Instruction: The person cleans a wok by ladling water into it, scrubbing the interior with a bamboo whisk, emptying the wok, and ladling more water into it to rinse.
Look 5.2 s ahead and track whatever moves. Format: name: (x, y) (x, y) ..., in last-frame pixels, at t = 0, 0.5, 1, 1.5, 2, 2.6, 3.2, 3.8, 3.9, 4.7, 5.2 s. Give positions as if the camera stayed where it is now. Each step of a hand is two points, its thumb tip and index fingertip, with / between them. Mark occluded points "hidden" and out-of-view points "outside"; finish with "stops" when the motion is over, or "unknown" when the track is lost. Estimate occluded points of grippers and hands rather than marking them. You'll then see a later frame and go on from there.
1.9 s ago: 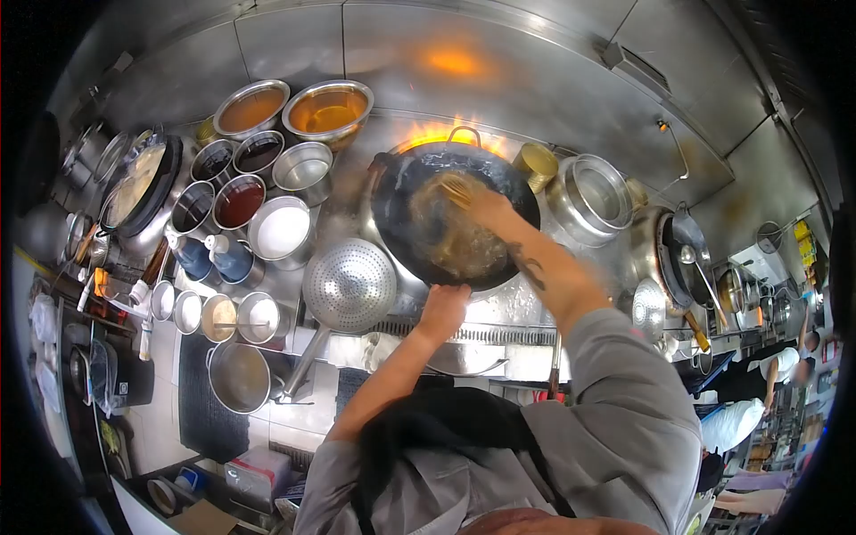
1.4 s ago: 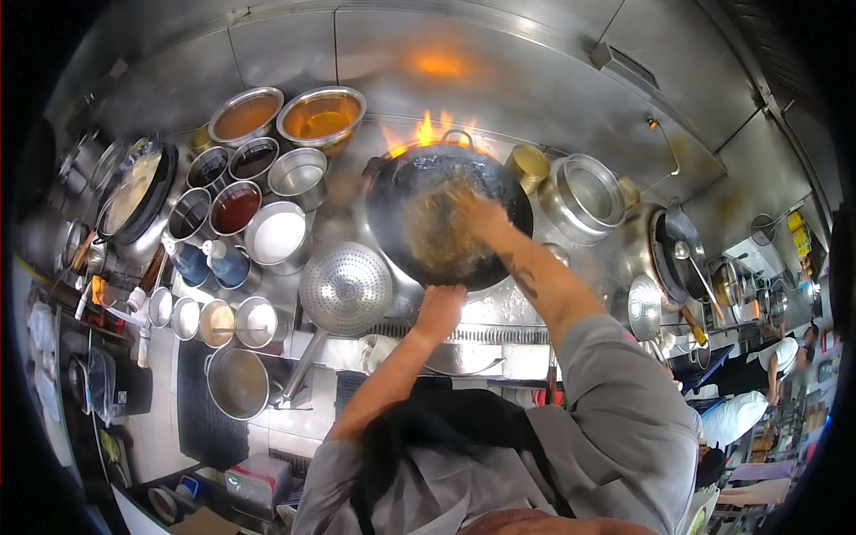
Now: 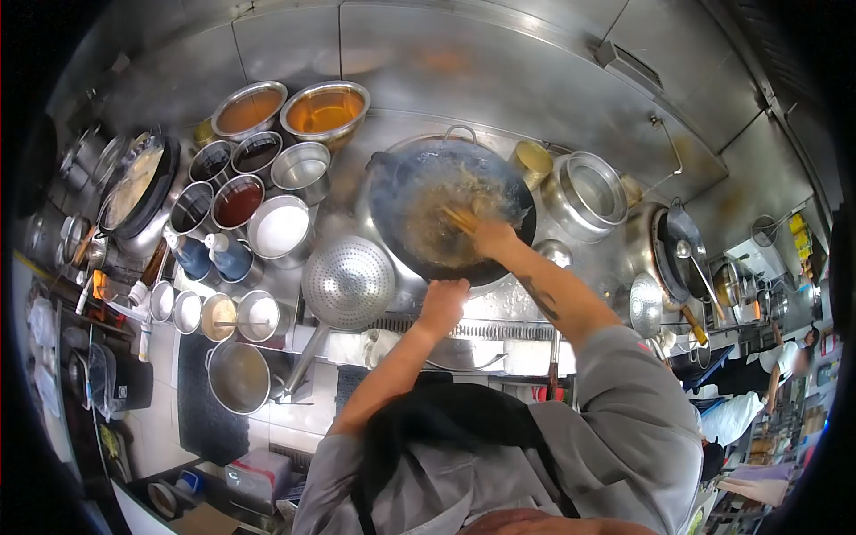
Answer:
bamboo whisk: (464, 221) (429, 206) (454, 237) (496, 225) (439, 250) (501, 221) (439, 240) (511, 207) (500, 218) (495, 270) (595, 315)
white cloth: (380, 346) (380, 346) (380, 346) (380, 346) (380, 346) (380, 346) (380, 346) (384, 348) (385, 346) (434, 315) (445, 294)
left hand: (467, 294)/(463, 295) (465, 294)/(463, 294) (465, 293)/(464, 294) (466, 295)/(464, 297) (461, 301)/(464, 292) (459, 326)/(456, 290) (381, 373)/(358, 343) (389, 365)/(371, 332) (386, 357)/(371, 327) (419, 288)/(442, 299) (442, 272)/(448, 278)
right hand: (477, 235)/(483, 233) (443, 231)/(446, 222) (468, 257)/(473, 252) (514, 232)/(521, 230) (465, 262)/(473, 260) (511, 237)/(516, 235) (451, 248)/(462, 244) (517, 229)/(521, 226) (512, 237)/(518, 236) (520, 286)/(522, 282) (591, 336)/(596, 338)

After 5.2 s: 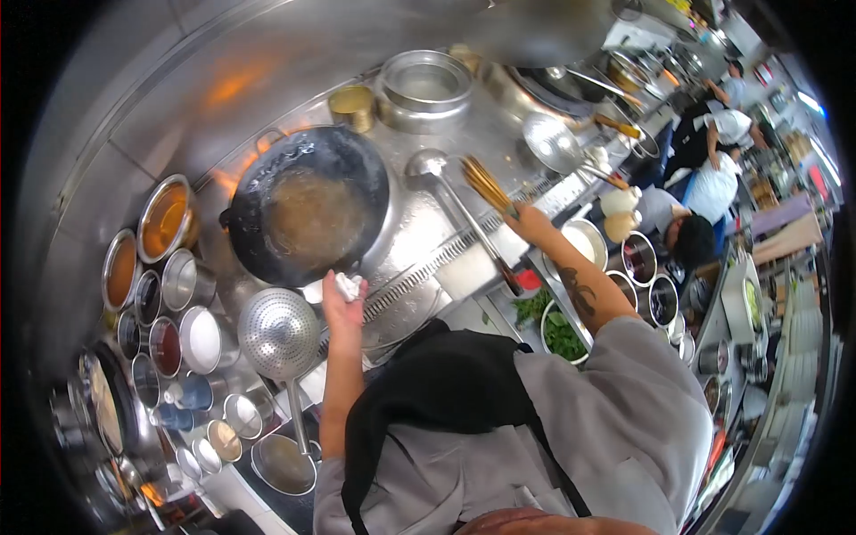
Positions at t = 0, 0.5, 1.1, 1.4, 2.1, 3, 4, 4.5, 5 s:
black wok: (309, 207) (308, 207) (310, 212) (313, 217) (320, 199) (346, 155) (308, 207) stops
bamboo whisk: (495, 193) (528, 204) (492, 148) (449, 153) (330, 230) (348, 140) outside (278, 129) (268, 158)
white cloth: (342, 286) (338, 286) (324, 298) (317, 313) (310, 276) (347, 207) (331, 284) stops
left hand: (325, 271)/(337, 270) (332, 266)/(337, 269) (333, 287)/(332, 284) (326, 302)/(328, 299) (331, 268)/(319, 268) (368, 214)/(323, 199) (339, 274)/(337, 274) (333, 277)/(327, 277) (334, 278)/(329, 280)
right hand: (505, 214)/(513, 211) (536, 217)/(539, 224) (511, 167)/(510, 168) (474, 178)/(468, 177) (354, 251)/(349, 242) (377, 184)/(364, 177) outside (280, 124)/(279, 136) (283, 173)/(289, 163)

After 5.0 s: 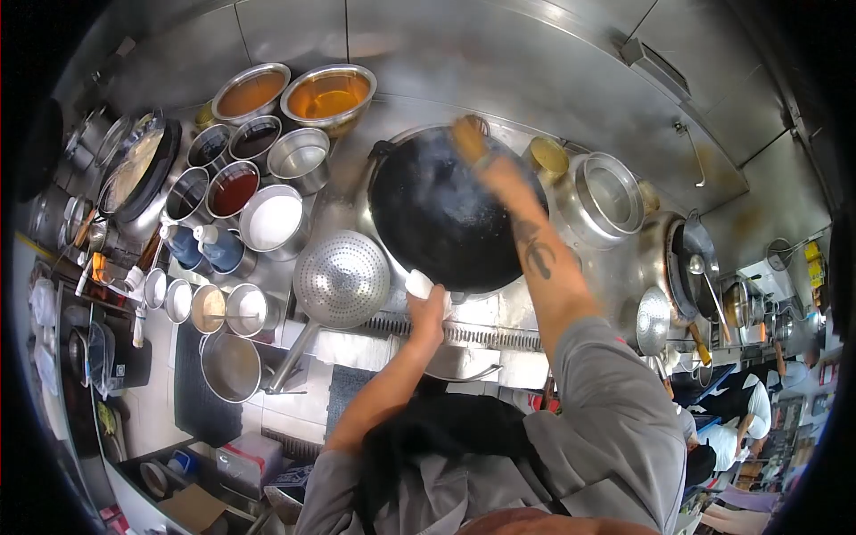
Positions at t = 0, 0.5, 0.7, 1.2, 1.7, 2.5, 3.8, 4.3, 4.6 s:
bamboo whisk: (472, 144) (521, 131) (419, 214) (411, 226) (416, 215) (557, 167) (552, 197) (526, 253) (618, 232)
right hand: (474, 168)/(482, 164) (511, 155)/(518, 159) (441, 242)/(445, 226) (438, 254)/(437, 248) (436, 244)/(441, 232) (564, 196)/(576, 199) (566, 220)/(572, 217) (532, 274)/(540, 270) (597, 261)/(609, 257)

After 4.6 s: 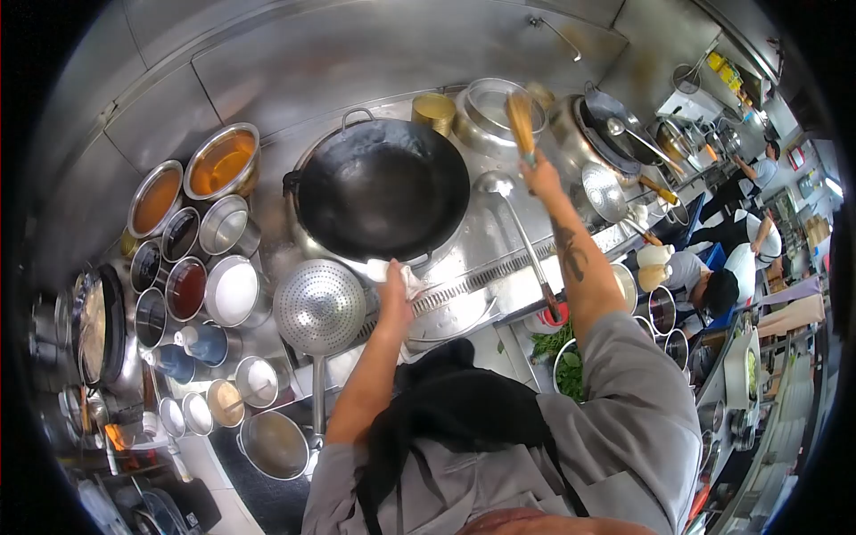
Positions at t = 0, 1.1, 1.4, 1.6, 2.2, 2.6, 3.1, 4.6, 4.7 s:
bamboo whisk: (523, 131) (510, 253) stops
white cloth: (395, 276) (373, 345) (369, 348) (367, 349) (361, 355) stops
long steel ladle: (523, 238) (523, 238) (523, 238) (523, 238) (523, 238) (523, 238) (516, 237) (614, 98) (628, 92)
left hand: (396, 264)/(399, 265) (385, 363)/(354, 327) (453, 311)/(449, 288) (512, 279)/(501, 268) (496, 365)/(502, 349) (461, 399)/(459, 378) (406, 426)/(396, 407) (445, 274)/(434, 252) (441, 265)/(433, 255)
right hand: (519, 164)/(528, 157) (537, 435)/(536, 419) (545, 452)/(547, 446) (538, 471)/(539, 468) (502, 505)/(499, 510) (571, 395)/(575, 386) (542, 305)/(546, 299) (626, 131)/(626, 133) (634, 123)/(634, 126)

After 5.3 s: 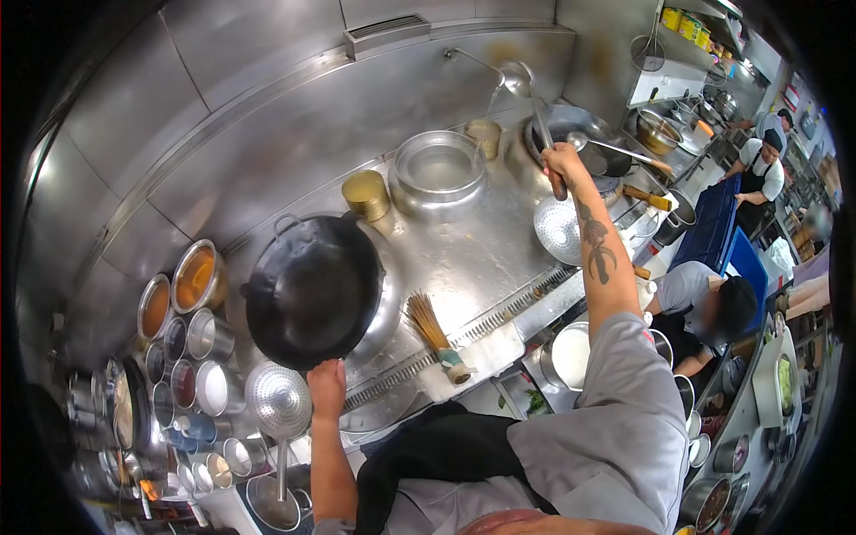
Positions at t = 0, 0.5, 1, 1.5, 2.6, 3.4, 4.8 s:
long steel ladle: (539, 123) (529, 106) (466, 175) (447, 178) (369, 219) (517, 296) (511, 271)
left hand: (342, 365)/(340, 368) (345, 365)/(342, 367) (347, 363)/(344, 367) (346, 360)/(343, 365) (343, 366)/(340, 367) (481, 158)/(477, 171) (493, 77)/(495, 87)
right hand: (545, 152)/(546, 158) (538, 160)/(538, 157) (473, 198)/(475, 202) (456, 180)/(455, 182) (388, 304)/(386, 275) (543, 359)/(546, 344) (551, 344)/(548, 325)

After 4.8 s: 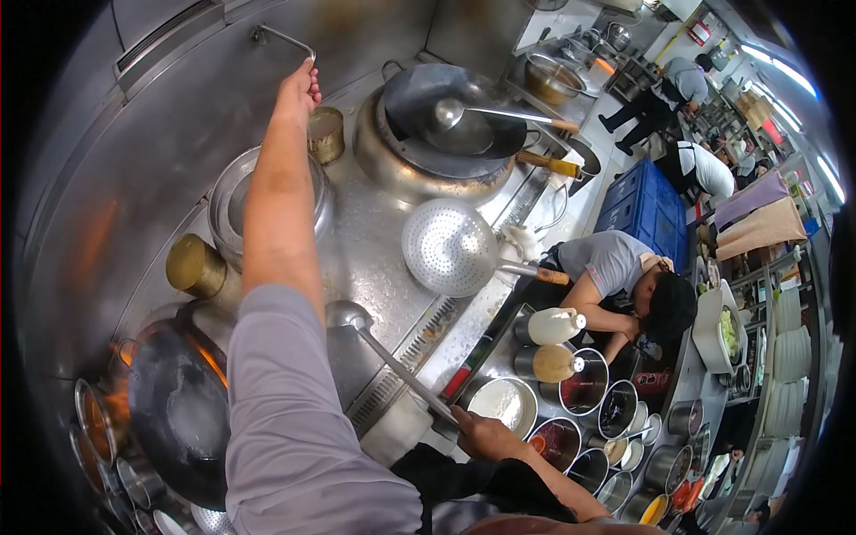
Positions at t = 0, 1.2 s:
long steel ladle: (388, 358) (358, 233)
left hand: (312, 56)/(316, 70) (320, 405)/(297, 391)
right hand: (464, 436)/(454, 409) (416, 315)/(414, 281)

